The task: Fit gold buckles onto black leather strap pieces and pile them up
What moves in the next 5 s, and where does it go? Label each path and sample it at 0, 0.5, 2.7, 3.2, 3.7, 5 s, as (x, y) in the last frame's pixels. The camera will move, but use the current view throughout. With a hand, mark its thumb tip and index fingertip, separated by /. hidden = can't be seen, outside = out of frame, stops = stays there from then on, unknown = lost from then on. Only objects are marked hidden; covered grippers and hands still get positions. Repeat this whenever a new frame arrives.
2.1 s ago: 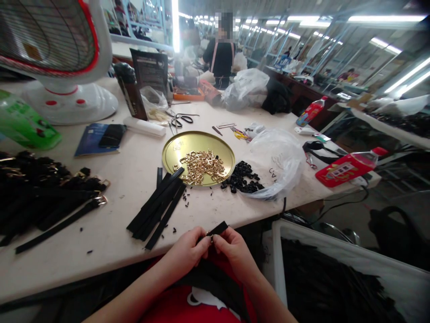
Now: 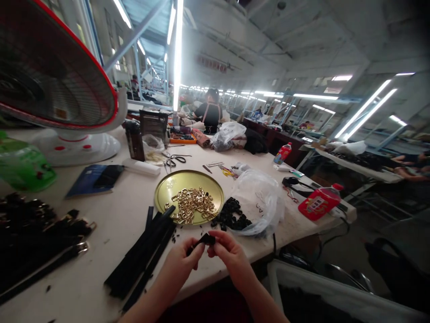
black leather strap: (200, 243) (202, 255) hidden (206, 268) (198, 284) (192, 289)
black keeper loop: (210, 239) (211, 248) hidden hidden hidden hidden
left hand: (205, 243)/(203, 253) (210, 257)/(204, 268) unknown
right hand: (214, 243)/(210, 236) (215, 252)/(214, 246) unknown

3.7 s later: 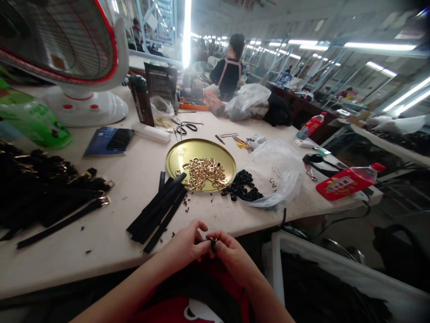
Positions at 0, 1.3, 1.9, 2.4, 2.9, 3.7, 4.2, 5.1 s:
black leather strap: (207, 241) (200, 244) (181, 218) (186, 217) (177, 223) stops
black leather strap: hidden hidden hidden hidden (174, 183) (203, 238) (201, 237) (195, 247)
gold buckle: (214, 242) (214, 242) (204, 210) (203, 209) stops
black keeper loop: hidden hidden hidden hidden hidden (234, 199) (228, 207) (218, 222)
left hand: (212, 243)/(208, 233) (199, 249)/(203, 240) (104, 198)/(110, 198) (182, 214)/(178, 215) (175, 190)/(173, 188) (213, 220)/(219, 219) (211, 221)/(215, 218) (204, 227)/(207, 222)
right hand: (215, 243)/(211, 237) (209, 246)/(208, 242) (203, 210)/(203, 205) (201, 209)/(199, 206) (222, 201)/(220, 197) (233, 202)/(235, 198) (221, 215)/(221, 213) (223, 220)/(220, 217)

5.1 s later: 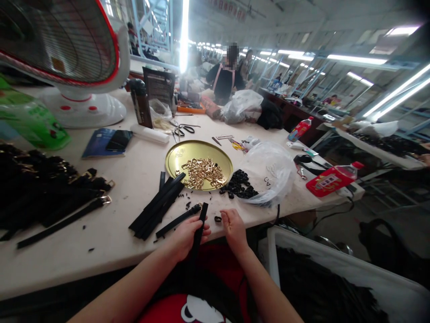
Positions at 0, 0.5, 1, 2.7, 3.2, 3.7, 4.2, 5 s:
black leather strap: (197, 242) (199, 255) (210, 218) hidden hidden (213, 216) (210, 219) (207, 230)
left hand: (205, 223)/(207, 219) (206, 224)/(213, 223) (211, 216)/(216, 219) unknown
right hand: (222, 216)/(219, 214) (219, 215)/(218, 215) (225, 216)/(224, 221) (212, 178)/(210, 179) unknown

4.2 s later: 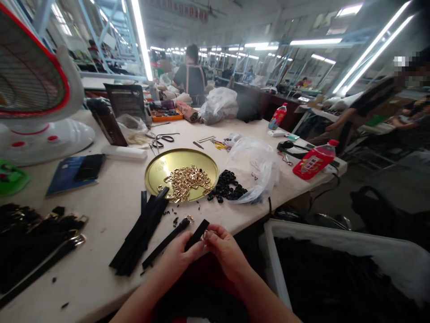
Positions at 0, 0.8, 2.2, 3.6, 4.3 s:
black leather strap: (196, 236) (193, 251) (195, 249) (187, 238) (192, 242)
black keeper loop: hidden hidden hidden (214, 215) (206, 234)
left hand: (204, 242)/(201, 245) (198, 252)/(201, 260) (201, 249)/(191, 259) (198, 238)/(195, 248) (200, 240)/(199, 252)
right hand: (208, 233)/(207, 228) (209, 240)/(209, 233) (202, 249)/(202, 255) (213, 218)/(213, 212) (208, 232)/(210, 235)

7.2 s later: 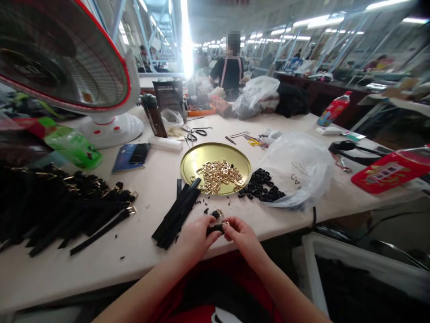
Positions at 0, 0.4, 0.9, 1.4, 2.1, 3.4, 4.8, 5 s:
black leather strap: (214, 230) (195, 219) stops
black leather strap: hidden (189, 189) (187, 190) (221, 231) (231, 244) (227, 243) (218, 213) (215, 212)
black keeper loop: hidden hidden (251, 193) (246, 202) (246, 227) (236, 240) hidden hidden
left hand: (220, 232)/(218, 223) (190, 200)/(189, 199) (192, 200)/(186, 202) (227, 231)/(231, 226) (234, 243)/(233, 249) (228, 244)/(224, 253) (217, 219)/(220, 215) (214, 215)/(216, 220)
right hand: (224, 223)/(223, 223) (214, 215)/(215, 204) (251, 195)/(250, 191) (243, 205)/(246, 205) (249, 227)/(250, 225) (240, 241)/(239, 236) (232, 204)/(230, 205) (236, 187)/(235, 186)

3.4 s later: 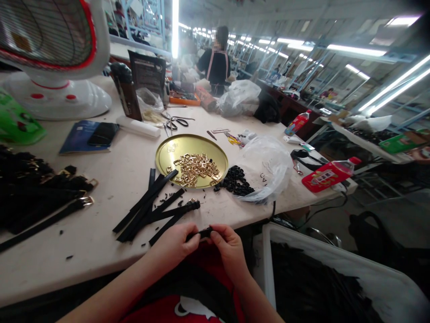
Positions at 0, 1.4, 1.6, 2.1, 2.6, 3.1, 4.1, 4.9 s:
black leather strap: (199, 235) (192, 206) (189, 205) (191, 211) (183, 208) (192, 211) (198, 221) (199, 229)
gold buckle: hidden hidden hidden hidden (191, 214) (201, 212) hidden hidden
left hand: (199, 236)/(195, 246) (191, 212)/(194, 209) (188, 208)/(190, 213) (190, 217)/(190, 220) (192, 212)/(189, 213) (200, 217)/(196, 215) (203, 227)/(202, 228) (203, 233)/(204, 237)
right hand: (211, 232)/(211, 228) (207, 197)/(205, 199) (212, 182)/(211, 181) (210, 183)/(209, 183) (192, 212)/(194, 218) (203, 220)/(204, 222) (200, 230)/(193, 218) (208, 223)/(204, 218)

